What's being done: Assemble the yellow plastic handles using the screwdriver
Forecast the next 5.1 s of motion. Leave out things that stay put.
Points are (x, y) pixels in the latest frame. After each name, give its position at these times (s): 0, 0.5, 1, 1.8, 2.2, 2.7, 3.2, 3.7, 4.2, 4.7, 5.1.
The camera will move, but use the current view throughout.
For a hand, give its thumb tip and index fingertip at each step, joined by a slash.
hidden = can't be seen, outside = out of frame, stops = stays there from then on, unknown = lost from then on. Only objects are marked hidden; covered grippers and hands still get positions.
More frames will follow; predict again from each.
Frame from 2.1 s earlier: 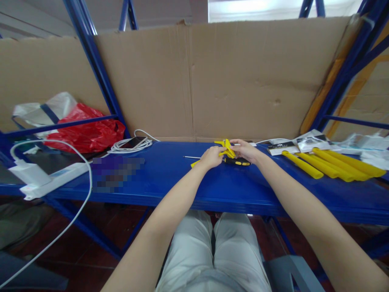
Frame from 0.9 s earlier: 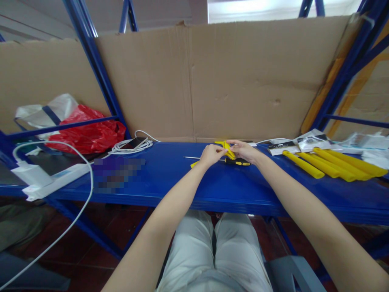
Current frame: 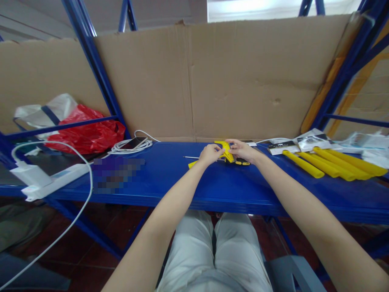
left hand: (224, 150)/(222, 152) (223, 148)/(221, 152) (223, 150)/(222, 153) (224, 152)/(221, 154) (222, 149)/(220, 152) (223, 150)/(220, 152) (222, 147)/(219, 148) (221, 146)/(218, 147) (222, 148)/(221, 148) (224, 152)/(231, 143) (222, 153)/(229, 144)
right hand: (227, 152)/(223, 141) (227, 149)/(225, 138) (225, 152)/(223, 140) (226, 151)/(224, 140) (227, 150)/(221, 144) (227, 149)/(226, 148) (226, 147)/(223, 146) (224, 149)/(222, 147) (223, 149)/(224, 149) (228, 145)/(230, 146) (231, 149)/(230, 149)

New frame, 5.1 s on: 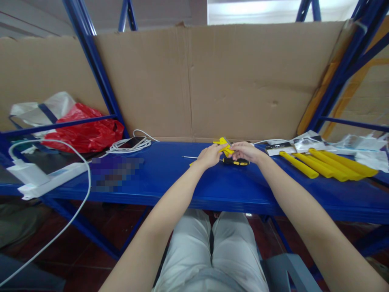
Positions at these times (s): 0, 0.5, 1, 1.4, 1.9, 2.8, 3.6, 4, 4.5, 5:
yellow plastic T-shaped scraper handle: (217, 152) (218, 153) (219, 153) (221, 155) stops
left hand: (220, 153)/(227, 145) (220, 154)/(228, 146) (222, 154)/(228, 147) (224, 156)/(229, 149) (224, 158)/(230, 150) (226, 161)/(232, 154) (225, 161)/(231, 155) (225, 161)/(231, 156) (226, 162)/(231, 157) (226, 159)/(231, 154)
right hand: (228, 149)/(228, 150) (227, 149)/(228, 151) (231, 148)/(232, 149) (249, 152)/(244, 149) (249, 154)/(243, 150) (247, 156)/(246, 156) (235, 144)/(236, 147) (231, 147)/(231, 149) (232, 149)/(230, 151) (231, 147)/(231, 143)

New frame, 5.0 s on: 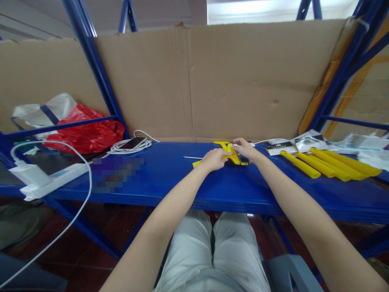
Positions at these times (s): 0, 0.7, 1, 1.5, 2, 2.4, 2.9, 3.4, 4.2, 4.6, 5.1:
left hand: (226, 159)/(231, 154) (223, 155)/(228, 147) (223, 155)/(228, 148) (225, 155)/(229, 145) stops
right hand: (231, 147)/(231, 143) (229, 150)/(230, 149) (229, 147)/(227, 148) (228, 148)/(228, 149) (225, 150)/(227, 150) (225, 148)/(227, 149) (225, 150)/(226, 151) (225, 146)/(228, 147) (254, 152)/(253, 148) (254, 153)/(253, 150) (255, 154)/(253, 155)

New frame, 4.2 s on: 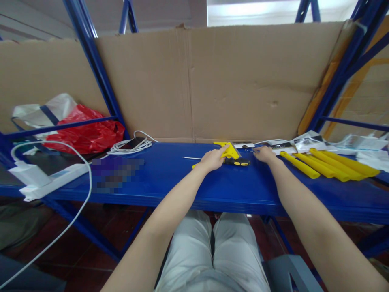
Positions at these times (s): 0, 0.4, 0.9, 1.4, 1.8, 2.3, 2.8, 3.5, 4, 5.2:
left hand: (224, 158)/(227, 144) (224, 158)/(227, 144) (224, 158)/(228, 144) (224, 158)/(228, 145) (224, 151)/(227, 138) (225, 154)/(226, 151) (227, 154)/(227, 152) (227, 155)/(227, 152) (227, 154)/(227, 150) (225, 152)/(225, 149)
right hand: (254, 152)/(252, 148) (254, 153)/(252, 150) (255, 155)/(253, 155) (253, 152)/(250, 152) (239, 144)/(237, 145) (231, 147)/(231, 149) (230, 148)/(229, 149) (229, 149)/(230, 143) (228, 147)/(230, 145) (226, 147)/(226, 146)

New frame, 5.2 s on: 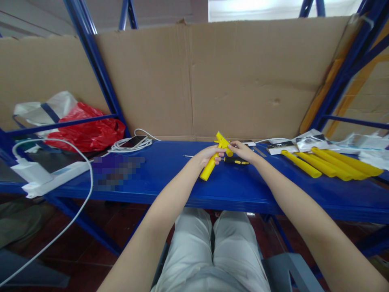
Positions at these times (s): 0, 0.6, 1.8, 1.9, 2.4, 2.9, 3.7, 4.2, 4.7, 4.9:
yellow plastic T-shaped scraper handle: (215, 157) (212, 156) (209, 157) (209, 157) (209, 157) (210, 157) (210, 157) (209, 157) stops
black and yellow screwdriver: (227, 159) (227, 160) (267, 134) (268, 134) (269, 134) (269, 134) (269, 134) (264, 134) (257, 136) (256, 135)
left hand: (226, 151)/(225, 148) (221, 147)/(218, 145) (217, 149)/(215, 148) (216, 149)/(215, 148) (217, 149)/(216, 148) (217, 150)/(216, 147) (218, 149)/(216, 147) (216, 149)/(215, 148) (213, 149)/(211, 147) (212, 149)/(211, 147)
right hand: (227, 145)/(227, 145) (238, 165)/(238, 161) (290, 122)/(289, 125) (291, 122)/(290, 125) (293, 122)/(291, 126) (294, 123)/(292, 126) (294, 123)/(291, 127) (287, 120)/(286, 127) (280, 119)/(273, 131) (283, 124)/(272, 129)

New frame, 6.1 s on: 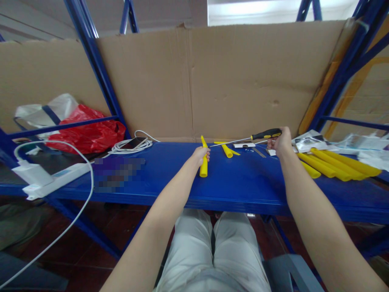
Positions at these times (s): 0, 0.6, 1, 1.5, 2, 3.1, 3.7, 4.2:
right hand: (280, 128)/(273, 130) (273, 122)/(273, 128) (275, 119)/(271, 128) (274, 119)/(277, 128) (278, 116)/(277, 128) (280, 117)/(275, 126) (277, 118)/(280, 129) (281, 117)/(283, 132)

